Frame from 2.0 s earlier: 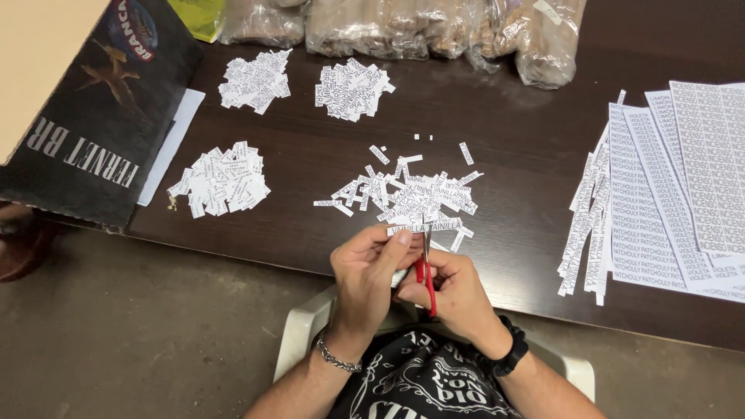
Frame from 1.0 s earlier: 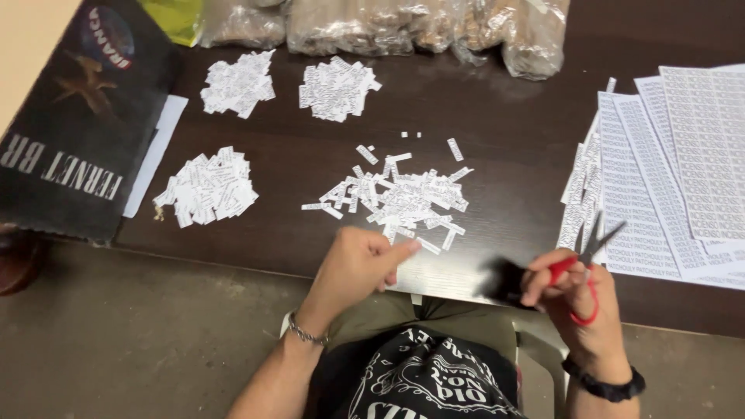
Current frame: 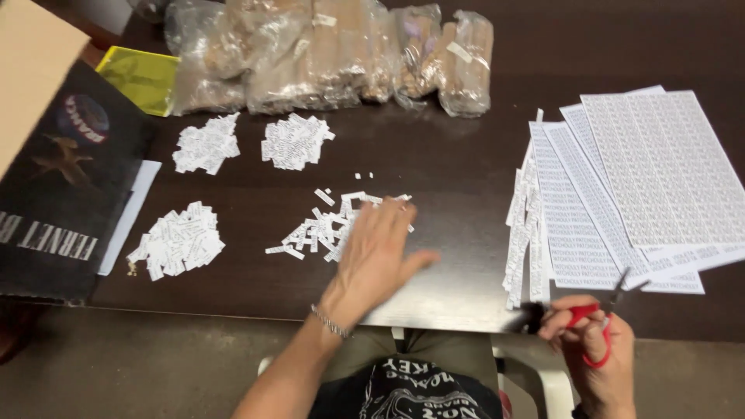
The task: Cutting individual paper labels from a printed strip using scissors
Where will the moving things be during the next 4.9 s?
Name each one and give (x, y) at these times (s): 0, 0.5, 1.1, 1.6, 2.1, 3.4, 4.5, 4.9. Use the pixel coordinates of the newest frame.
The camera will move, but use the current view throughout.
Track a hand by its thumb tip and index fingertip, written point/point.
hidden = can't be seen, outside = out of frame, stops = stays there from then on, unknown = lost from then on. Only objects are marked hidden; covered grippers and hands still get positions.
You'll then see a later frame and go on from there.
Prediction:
red-handled scissors: (598, 314) (626, 325) (523, 327) (433, 316) (464, 288) (488, 227) (478, 257) (470, 251)
printed Vainilla paper strip: hidden (514, 270) (476, 292) (373, 317) (344, 287) (391, 192) (341, 277) (339, 279)
left hand: (437, 256)/(412, 212) (502, 356)/(515, 285) (442, 339)/(447, 334) (347, 316)/(340, 314) (285, 305)/(275, 287) (396, 372)/(412, 358) (387, 265)/(387, 269) (388, 262)/(388, 260)
right hand: (591, 326)/(554, 307) (606, 332)/(572, 310) (478, 338)/(482, 312) (401, 320)/(413, 311) (418, 292)/(433, 280) (436, 221)/(447, 223) (430, 266)/(442, 255) (420, 256)/(435, 247)

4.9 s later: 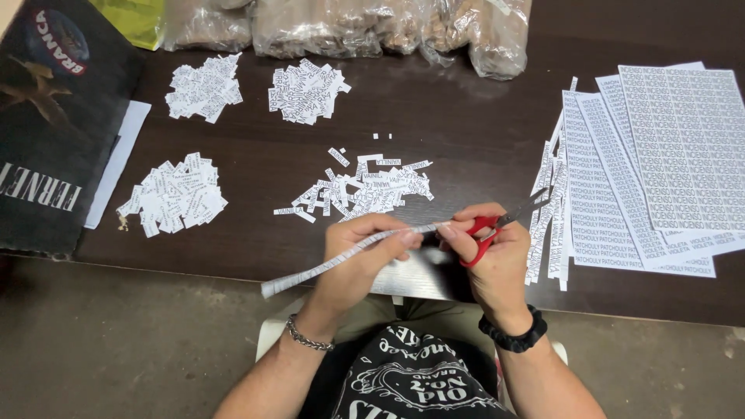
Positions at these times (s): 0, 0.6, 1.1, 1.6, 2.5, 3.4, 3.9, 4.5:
red-handled scissors: (495, 226) (428, 254) (427, 247) (430, 250) (414, 267) (416, 256) (464, 219) (400, 264)
printed Vainilla paper strip: (355, 248) (342, 229) (339, 225) (344, 225) (346, 228) (333, 232) (348, 243) (352, 229)
left hand: (413, 234)/(411, 232) (399, 221)/(396, 231) (394, 222)/(390, 230) (397, 222)/(394, 229) (385, 227)/(391, 233) (386, 227)/(393, 231) (392, 240)/(393, 245) (372, 230)/(380, 230)
right hand: (441, 228)/(456, 219) (396, 284)/(401, 273) (392, 276)/(400, 271) (400, 264)/(404, 256) (382, 301)/(381, 271) (385, 276)/(387, 266) (415, 229)/(430, 209) (369, 301)/(367, 266)

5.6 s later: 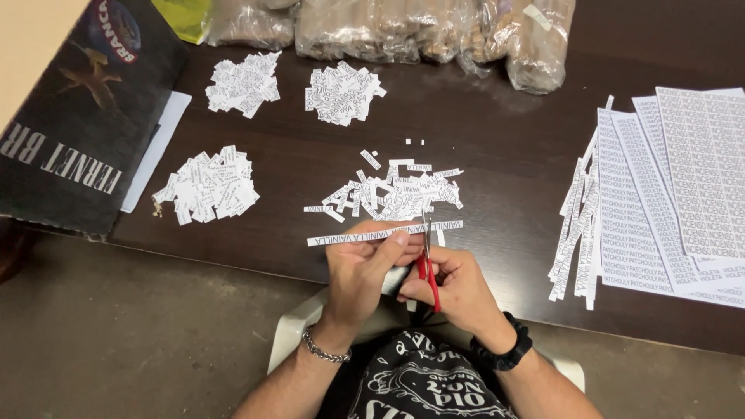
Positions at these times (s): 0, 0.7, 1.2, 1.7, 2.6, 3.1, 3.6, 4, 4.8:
red-handled scissors: (427, 263) (490, 226) (418, 263) (418, 261) (462, 242) (416, 268) (423, 263) (473, 241) (424, 268)
printed Vainilla paper strip: (384, 233) (391, 236) (388, 225) (393, 230) (395, 223) (406, 229) (390, 233) (378, 231) (399, 239)
left hand: (408, 233)/(414, 237) (401, 237)/(405, 241) (395, 225)/(401, 231) (400, 228)/(406, 234) (383, 227)/(388, 233) (401, 233)/(405, 234) (392, 231)/(399, 228) (385, 228)/(376, 232) (397, 244)/(400, 241)
right hand: (393, 288)/(399, 281) (437, 232)/(451, 215) (388, 292)/(388, 267) (385, 286)/(393, 281) (424, 251)/(424, 234) (381, 288)/(390, 284) (394, 282)/(395, 276) (440, 260)/(435, 246) (405, 304)/(400, 282)

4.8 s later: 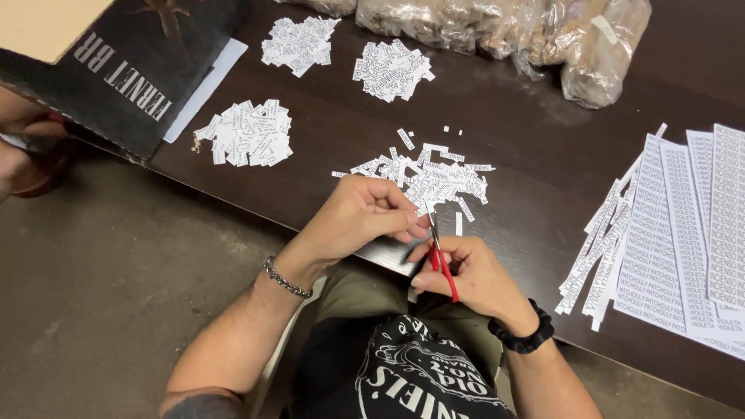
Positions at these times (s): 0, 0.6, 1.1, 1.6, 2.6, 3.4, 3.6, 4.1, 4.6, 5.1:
red-handled scissors: (438, 253) (441, 254) (544, 247) (550, 251) (594, 268) (659, 408) (634, 372) (561, 320) (574, 280) (553, 232)
printed Vainilla paper strip: hidden hidden hidden hidden hidden (567, 251) (541, 261) (510, 289) (481, 276) (406, 205)
long printed paper strip: hidden hidden hidden hidden hidden (586, 239) (574, 253) (563, 238) stops
long printed paper strip: hidden hidden hidden hidden hidden (587, 232) (570, 240) (555, 225) stops
left hand: (418, 219)/(421, 218) (423, 226)/(429, 224) (422, 204)/(421, 201) (285, 71)/(303, 41) (493, 298)/(494, 274) (520, 335)/(552, 300) (511, 312)/(533, 294) (523, 272)/(537, 263) (433, 292)/(441, 291) (365, 242)/(381, 203)
right hand: (413, 283)/(412, 262) (412, 280)/(413, 265) (516, 258)/(497, 239) (517, 254)/(511, 244) (567, 262)/(561, 247) (618, 391)/(609, 361) (591, 361)/(588, 335) (518, 315)/(522, 292) (517, 263)/(526, 258) (486, 213)/(501, 210)

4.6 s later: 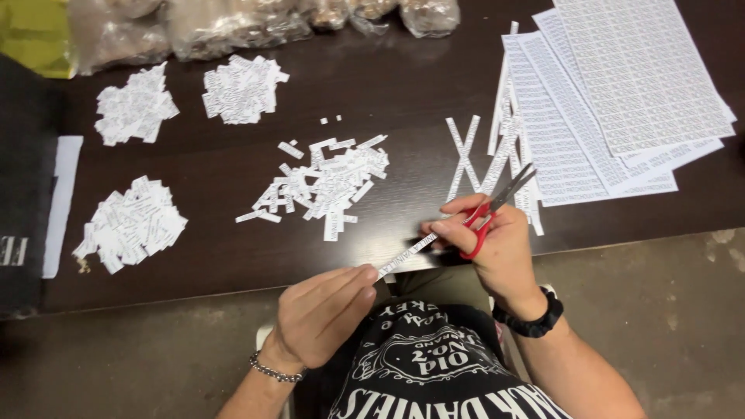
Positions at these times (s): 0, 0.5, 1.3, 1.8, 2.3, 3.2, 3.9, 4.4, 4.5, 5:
red-handled scissors: (489, 212) (444, 185) (348, 253) (357, 234) (370, 220) (404, 180) (359, 232) (351, 230) (352, 230) (387, 181)
printed Vainilla paper strip: (407, 254) (302, 231) (247, 221) (271, 220) (267, 220) (288, 226) (286, 213) (286, 212) (286, 212) (295, 220)
left hand: (366, 297)/(373, 291) (264, 299)/(281, 239) (294, 193)/(306, 193) (326, 190)/(336, 192) (326, 188)/(335, 193) (334, 205)/(337, 211) (313, 201)/(324, 205) (311, 199)/(320, 199) (310, 200)/(321, 201) (326, 203)/(332, 210)
right hand: (436, 222)/(442, 212) (381, 196)/(394, 186) (326, 292)/(325, 263) (333, 263)/(335, 251) (336, 236)/(342, 232) (358, 198)/(371, 178) (338, 265)/(337, 248) (325, 262)/(328, 251) (324, 261)/(328, 250) (343, 208)/(352, 180)

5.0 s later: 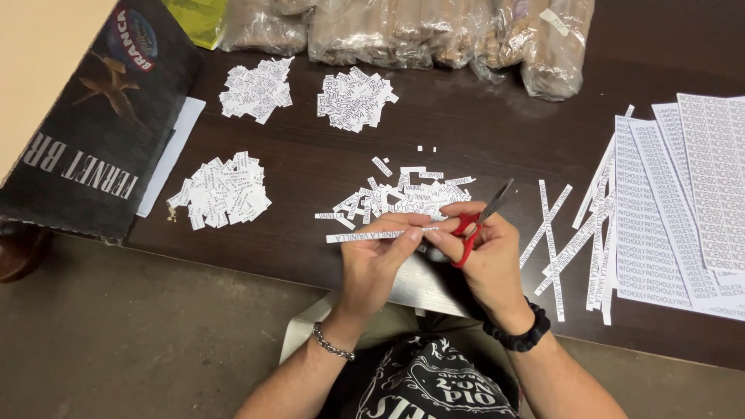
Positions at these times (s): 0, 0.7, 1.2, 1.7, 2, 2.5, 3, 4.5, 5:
red-handled scissors: (478, 223) (431, 270) (424, 263) (468, 231) (494, 218) (424, 268) (421, 268) (453, 272) (477, 265)
printed Vainilla paper strip: (382, 234) (368, 213) (390, 224) (389, 230) (410, 223) (409, 227) (410, 229) (449, 227) (458, 226)
left hand: (421, 228)/(422, 236) (382, 206)/(389, 207) (390, 223)/(396, 227) (400, 226)/(405, 231) (401, 228)/(404, 236) (398, 230)/(407, 235) (398, 234)/(404, 233) (449, 234)/(450, 230) (458, 229)/(458, 223)
right hand: (428, 236)/(442, 212) (404, 291)/(400, 265) (397, 287)/(391, 262) (429, 246)/(426, 221) (441, 227)/(454, 209) (396, 289)/(395, 269) (393, 290)/(393, 279) (426, 294)/(427, 272) (449, 284)/(450, 273)

